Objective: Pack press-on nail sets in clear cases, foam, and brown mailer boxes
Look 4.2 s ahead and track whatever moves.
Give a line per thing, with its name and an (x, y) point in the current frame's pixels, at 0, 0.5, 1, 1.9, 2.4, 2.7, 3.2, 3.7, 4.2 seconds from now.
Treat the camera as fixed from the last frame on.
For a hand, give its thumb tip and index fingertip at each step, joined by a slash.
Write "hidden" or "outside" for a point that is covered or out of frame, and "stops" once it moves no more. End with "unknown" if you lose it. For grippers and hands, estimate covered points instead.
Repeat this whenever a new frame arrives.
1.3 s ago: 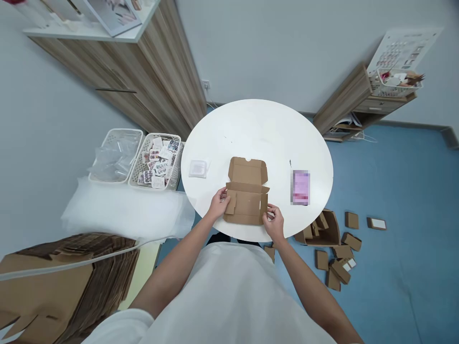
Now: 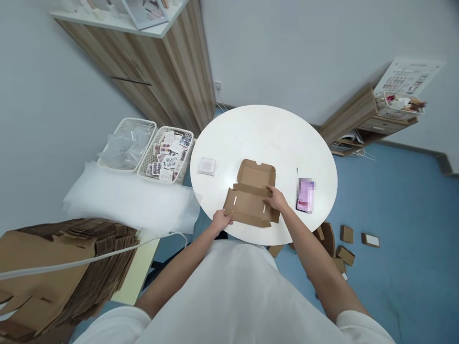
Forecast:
left hand: (232, 216)/(232, 217) (235, 212)/(234, 212) (235, 211)/(234, 211) (229, 210)/(225, 195) (232, 208)/(230, 199) (234, 210)/(230, 201) (230, 207)/(230, 206) stops
right hand: (265, 198)/(267, 186) (257, 206)/(267, 189) (253, 217)/(261, 190) (257, 219)/(259, 194) (255, 221)/(257, 197) (253, 221)/(255, 197) (252, 225)/(252, 198) stops

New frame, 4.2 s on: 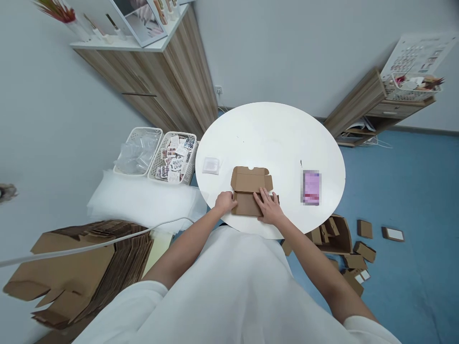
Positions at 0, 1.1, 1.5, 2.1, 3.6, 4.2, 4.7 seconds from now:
brown cardboard mailer box: (250, 194) (251, 190) (251, 191) (250, 188) (261, 186) (264, 180) (264, 180)
left hand: (234, 202)/(232, 202) (245, 213)/(244, 187) (246, 211)/(243, 186) (247, 211)/(243, 185) (249, 203)/(244, 193) (236, 189)/(227, 180) (205, 167)/(200, 164)
right hand: (259, 219)/(254, 194) (263, 209)/(270, 187) (272, 204)/(273, 195) (263, 199)/(265, 198) (273, 211)/(277, 199) (289, 198)/(291, 190) (223, 173)/(228, 170)

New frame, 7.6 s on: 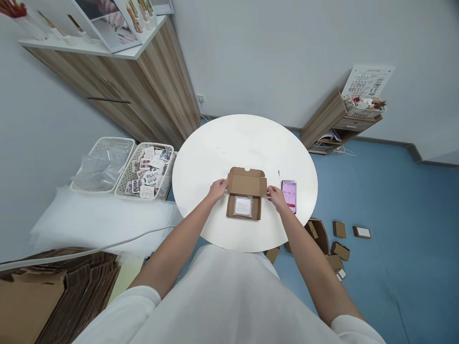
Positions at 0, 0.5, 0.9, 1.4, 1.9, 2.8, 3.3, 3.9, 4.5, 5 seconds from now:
brown cardboard mailer box: (245, 194) (245, 188) (244, 191) (242, 198) (241, 203) (246, 214) (249, 213) (243, 210) (241, 211) (240, 209)
right hand: (269, 188)/(266, 188) (264, 188)/(262, 181) (263, 197)/(261, 185) (263, 204)/(259, 192) (263, 204)/(258, 201) (268, 221)/(266, 207) (264, 224)/(262, 212) (257, 219)/(260, 205) (260, 215)/(261, 211) (260, 213)/(261, 205)

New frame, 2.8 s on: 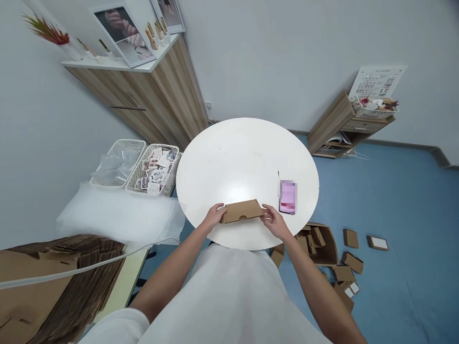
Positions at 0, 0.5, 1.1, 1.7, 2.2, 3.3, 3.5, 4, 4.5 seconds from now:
left hand: (225, 208)/(224, 205) (227, 198)/(229, 202) (226, 207)/(225, 196) (221, 203)/(224, 196) (220, 203)/(223, 193) (220, 201)/(222, 197) (219, 202)/(223, 198) (224, 213)/(226, 202) (229, 219)/(221, 199)
right hand: (263, 218)/(262, 205) (259, 221)/(258, 209) (252, 216)/(256, 202) (255, 211)/(256, 208) (254, 209)/(257, 203) (252, 209)/(253, 206) (251, 210)/(251, 206) (254, 217)/(256, 206) (252, 217)/(257, 209)

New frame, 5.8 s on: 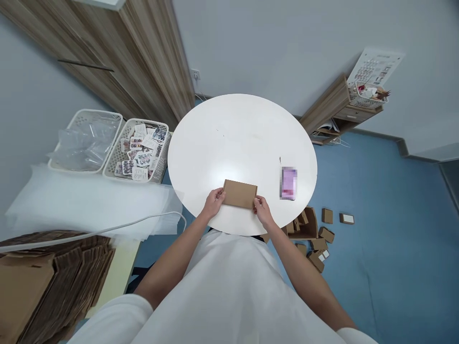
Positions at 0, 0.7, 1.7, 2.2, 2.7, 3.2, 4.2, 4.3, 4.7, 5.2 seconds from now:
brown cardboard mailer box: (240, 194) (326, 214) hidden hidden hidden hidden hidden hidden hidden hidden
clear case of pink press-on nails: (140, 174) (140, 174) (140, 174) (140, 174) (140, 174) (140, 174) (140, 174) (140, 174) (140, 174) (131, 169)
left hand: (223, 193)/(224, 189) (318, 210)/(313, 202) (309, 216)/(304, 207) (241, 205)/(238, 198) (178, 210)/(179, 204) (157, 208)/(155, 203) (125, 175)/(132, 171) (125, 175)/(134, 172) (127, 172)/(134, 173) (120, 166)/(125, 167)
right hand: (257, 199)/(255, 196) (338, 229)/(336, 223) (335, 226)/(329, 218) (265, 212)/(261, 208) (198, 216)/(193, 210) (179, 201)/(175, 197) (148, 172)/(144, 170) (149, 172)/(144, 170) (146, 171)/(144, 172) (138, 166)/(136, 164)

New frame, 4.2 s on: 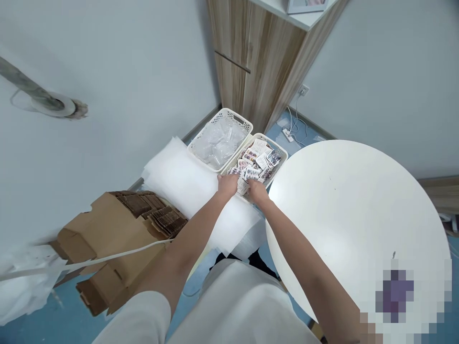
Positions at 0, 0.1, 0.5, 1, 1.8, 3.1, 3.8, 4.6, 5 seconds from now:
clear case of pink press-on nails: (243, 186) (243, 187) (243, 187) (246, 186) (315, 250) (361, 299) (368, 303) (381, 333) (376, 342)
left hand: (234, 184)/(239, 181) (234, 184)/(239, 183) (237, 182)/(240, 184) (241, 179)/(243, 181) (305, 244)/(302, 242) (362, 311)/(363, 297) (367, 317)/(358, 269) (362, 343)/(377, 304) outside/(373, 312)
right hand: (251, 190)/(246, 184) (251, 189)/(246, 184) (249, 187)/(245, 185) (253, 186)/(249, 181) (329, 267)/(326, 247) (373, 307)/(368, 293) (366, 325)/(393, 312) outside/(417, 336) outside/(418, 343)

